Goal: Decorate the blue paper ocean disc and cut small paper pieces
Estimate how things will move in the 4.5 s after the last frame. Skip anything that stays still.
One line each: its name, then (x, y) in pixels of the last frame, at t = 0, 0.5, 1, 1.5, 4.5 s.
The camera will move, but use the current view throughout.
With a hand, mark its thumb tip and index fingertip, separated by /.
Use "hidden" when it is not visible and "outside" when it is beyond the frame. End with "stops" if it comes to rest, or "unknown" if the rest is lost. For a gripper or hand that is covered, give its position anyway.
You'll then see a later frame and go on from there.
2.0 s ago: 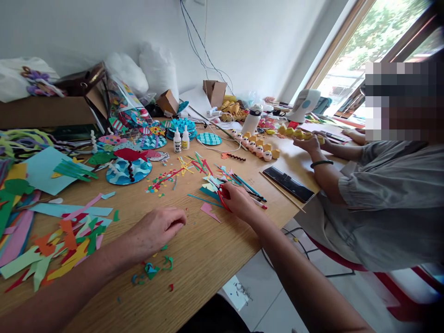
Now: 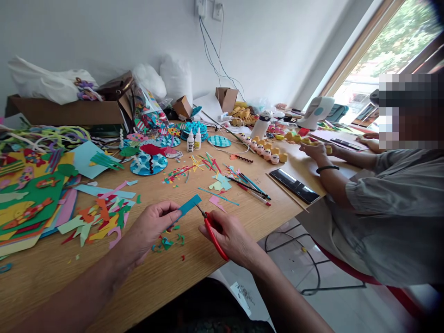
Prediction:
red-handled scissors: (212, 234) (216, 234) (218, 224) (212, 232) (210, 212)
blue paper strip: (187, 206) (191, 208) (184, 225) (190, 243) hidden
left hand: (187, 213)/(183, 219) (188, 214)/(186, 221) (176, 227)/(174, 231) (179, 249)/(180, 257) unknown
right hand: (198, 227)/(212, 234) (202, 225)/(214, 234) (204, 223)/(211, 226) (201, 240)/(205, 236) (207, 210)/(210, 216)

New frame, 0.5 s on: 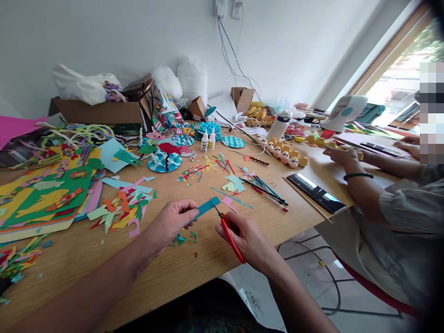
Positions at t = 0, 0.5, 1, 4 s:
red-handled scissors: (230, 235) (232, 225) (226, 233) (224, 212)
blue paper strip: (206, 207) (198, 223) (204, 241) hidden
left hand: (203, 213)/(200, 219) (190, 224)/(188, 228) (193, 245)/(193, 254) unknown
right hand: (216, 224)/(227, 235) (218, 223)/(224, 226) (214, 239)/(219, 236) (220, 210)/(224, 216)

